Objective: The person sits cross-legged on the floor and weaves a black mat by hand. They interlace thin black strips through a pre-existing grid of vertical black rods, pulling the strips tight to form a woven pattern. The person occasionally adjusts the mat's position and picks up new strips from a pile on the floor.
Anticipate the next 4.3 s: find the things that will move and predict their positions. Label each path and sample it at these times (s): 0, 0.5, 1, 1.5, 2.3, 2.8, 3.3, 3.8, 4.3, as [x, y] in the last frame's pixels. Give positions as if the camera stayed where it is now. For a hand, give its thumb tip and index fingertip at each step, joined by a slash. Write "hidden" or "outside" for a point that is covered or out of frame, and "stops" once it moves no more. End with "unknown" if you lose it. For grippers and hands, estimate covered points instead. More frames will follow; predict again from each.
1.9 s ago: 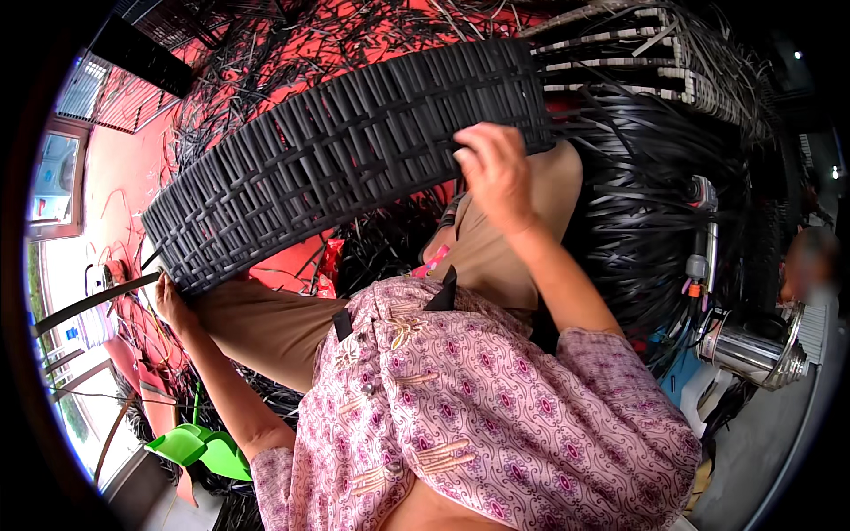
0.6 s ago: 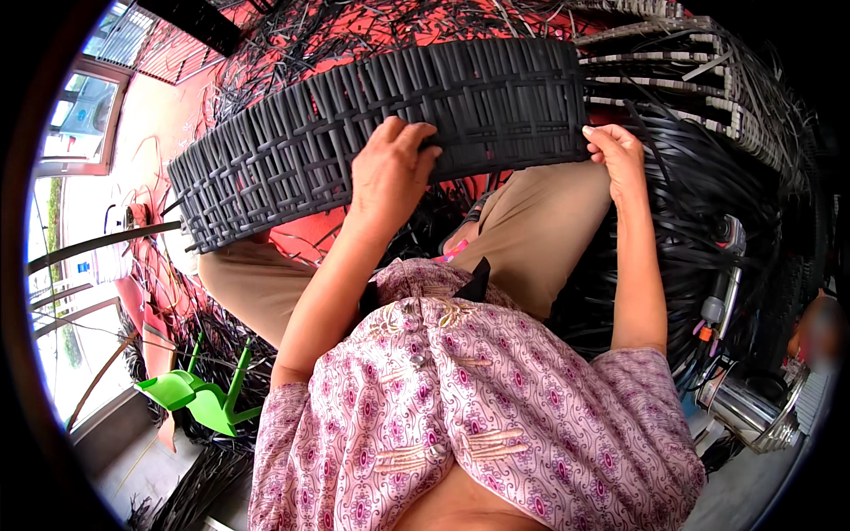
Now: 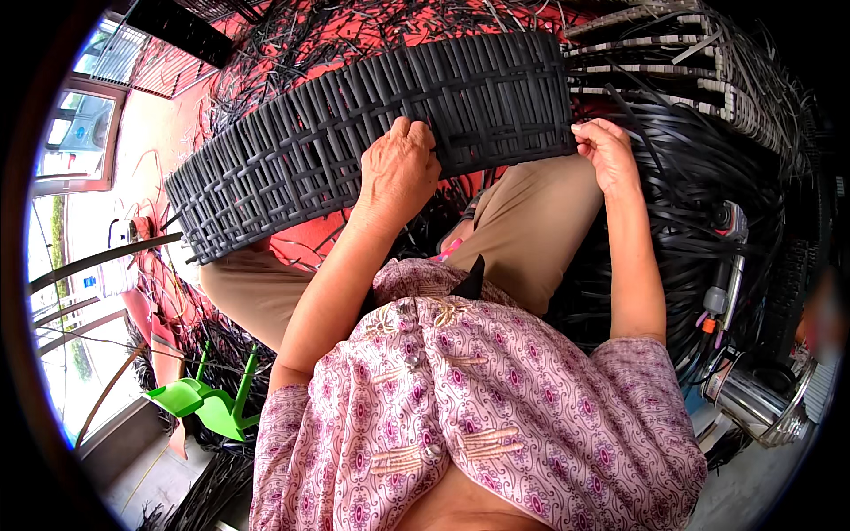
black woven mat panel: [365, 126] [373, 128] [369, 128] [368, 128] [369, 122] [369, 122] [374, 122] [357, 130] [350, 136]
left hand: [428, 155]/[423, 143] [434, 155]/[427, 146] [437, 159]/[430, 150] [438, 157]/[431, 147] [460, 139]/[457, 122] [465, 140]/[459, 131] [467, 146]/[468, 133] [480, 186]/[476, 135] [475, 187]/[479, 150]
right hand: [577, 125]/[582, 130] [581, 116]/[583, 120] [571, 92]/[577, 99] [570, 80]/[573, 80] [573, 106]/[584, 90] [578, 105]/[579, 93] [585, 103]/[580, 98] [590, 99]/[589, 93] [556, 141]/[564, 124]

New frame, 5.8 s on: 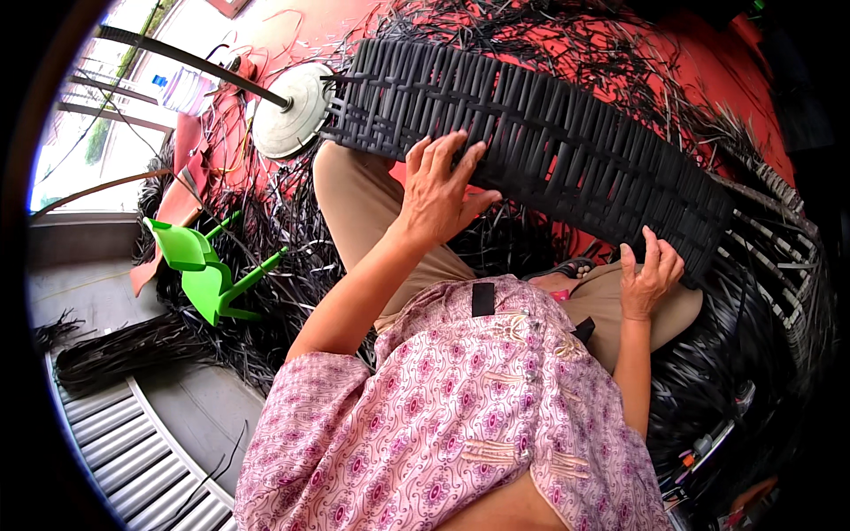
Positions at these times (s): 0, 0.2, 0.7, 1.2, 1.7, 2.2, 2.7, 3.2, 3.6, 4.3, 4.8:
black woven mat panel: [534, 137] [535, 141] [526, 138] [539, 141] [555, 148] [584, 163] [555, 143] [528, 132] [536, 138] [544, 145] [560, 153]
left hand: [500, 199]/[485, 153] [509, 215]/[500, 169] [458, 149]/[432, 119] [432, 125]/[412, 102] [485, 157]/[484, 142] [485, 150]/[482, 131] [504, 154]/[509, 125] [459, 135]/[439, 102] [375, 153]/[374, 131] [536, 227]/[546, 185] [574, 238]/[596, 215]
right hand: [624, 244]/[646, 229] [626, 242]/[646, 228] [632, 241]/[647, 229] [631, 239]/[645, 226] [560, 178]/[586, 166] [652, 217]/[678, 209] [673, 224]/[690, 217] [676, 228]/[690, 219] [676, 229]/[690, 219] stops

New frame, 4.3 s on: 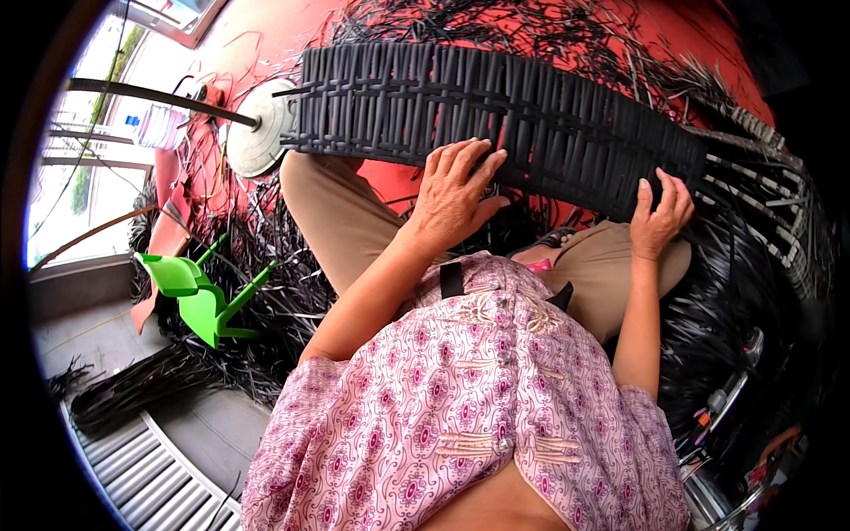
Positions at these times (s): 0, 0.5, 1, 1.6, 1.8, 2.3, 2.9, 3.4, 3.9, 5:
black woven mat panel: [494, 117] [508, 122] [533, 125] [492, 110] [486, 100] [501, 88] [526, 69] [524, 53] [530, 61] [515, 80]
long black weaving strip: hidden hidden hidden hidden hidden hidden hidden hidden [326, 348] [227, 268]
left hand: [498, 198]/[499, 154] [540, 204]/[558, 177] [531, 198]/[554, 176] [513, 154]/[495, 113] [513, 146]/[492, 107] [479, 141]/[471, 117] [330, 363]/[332, 364] [345, 344]/[343, 347] [327, 355]/[328, 355] [233, 280]/[245, 273]
right hand: [645, 180]/[660, 170] [641, 183]/[659, 174] [581, 216]/[603, 191] [678, 200]/[690, 202] [676, 199]/[687, 199] [668, 210]/[684, 215] [686, 202]/[695, 216] [686, 198]/[691, 209] [686, 198]/[693, 206] [667, 210]/[691, 215]

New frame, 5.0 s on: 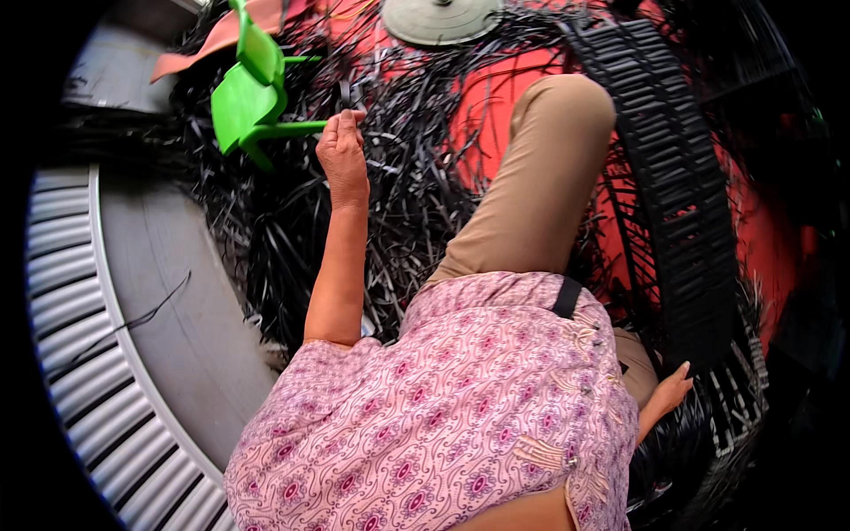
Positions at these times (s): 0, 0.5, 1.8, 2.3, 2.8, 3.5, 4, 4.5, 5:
black woven mat panel: [677, 192] [705, 210] [705, 210] [705, 210] [677, 235] [647, 206] stops
long black weaving strip: [348, 104] [708, 331] [730, 89] [743, 414] [725, 390] [689, 347] [692, 393] [655, 373] [661, 343]
left hand: [343, 121]/[362, 126] [697, 326]/[686, 324] unknown
right hand: [690, 358]/[695, 372] [735, 337]/[718, 300] [741, 307]/[727, 294] [745, 442]/[748, 425] [779, 435]/[783, 428] [705, 381]/[721, 372] [699, 411]/[711, 408] [651, 384]/[654, 374] [652, 378]/[649, 370]

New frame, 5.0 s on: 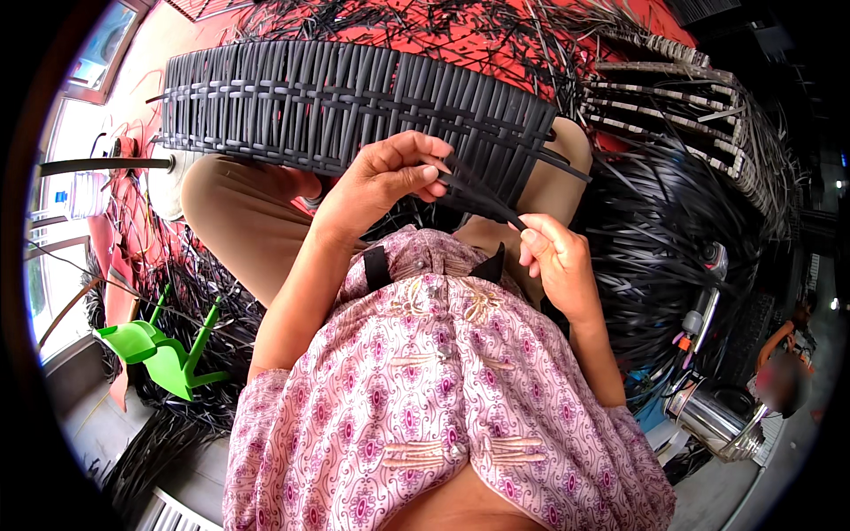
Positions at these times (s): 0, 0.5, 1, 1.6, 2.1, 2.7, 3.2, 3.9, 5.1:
long black weaving strip: [481, 199] [478, 220] [483, 245] [497, 244] [549, 207] [521, 182] [517, 183] [509, 189] [538, 183]
left hand: [434, 171]/[446, 156] [445, 201]/[448, 194] [469, 248]/[470, 241] [488, 234]/[482, 238] [520, 188]/[503, 170] [505, 183]/[496, 166] [501, 189]/[503, 168] [500, 189]/[494, 179] [480, 170]/[474, 153]
right hand: [524, 233]/[517, 227] [503, 247]/[500, 234] [489, 256]/[491, 248] [503, 250]/[505, 245] [555, 217]/[552, 215] [529, 190]/[528, 189] [526, 186]/[520, 185] [519, 185]/[524, 190] [510, 183]/[509, 183]

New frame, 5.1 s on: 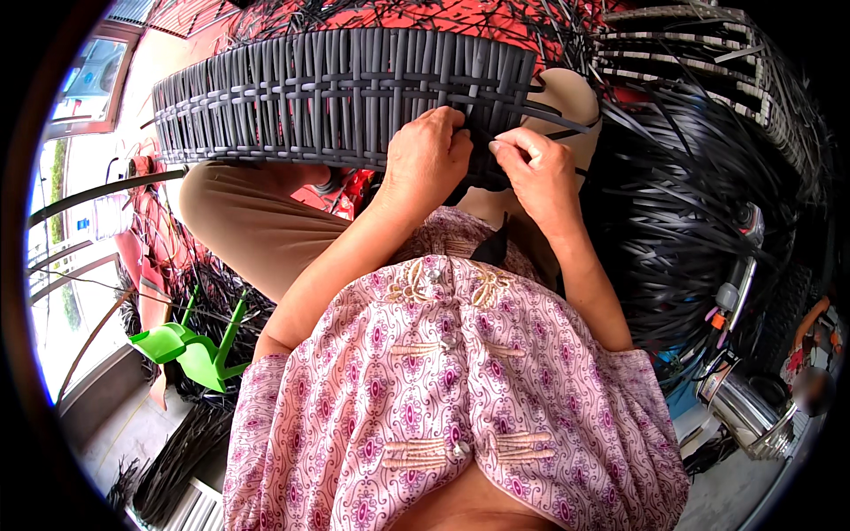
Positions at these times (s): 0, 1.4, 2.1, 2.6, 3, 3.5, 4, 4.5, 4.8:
black woven mat panel: [343, 98] [334, 97] [328, 98] [321, 100] [286, 111] [324, 98] [326, 97] [317, 99] [308, 104]
long black weaving strip: [531, 141] [448, 127] [431, 126] [433, 127] [343, 128] [397, 118] [386, 120] [382, 121] [389, 124]
left hand: [464, 134]/[456, 118] [424, 122]/[413, 116] [419, 129]/[410, 117] [407, 128]/[396, 127] [328, 127]/[323, 128] [388, 120]/[375, 111] [375, 120]/[371, 109] [371, 126]/[367, 119] [354, 127]/[354, 127]
right hand: [497, 144]/[499, 145] [458, 133]/[463, 135] [437, 122]/[446, 126] [428, 131]/[435, 116] [348, 131]/[348, 109] [403, 117]/[409, 119] [392, 120]/[401, 120] [386, 117]/[400, 120] [384, 132]/[391, 104]

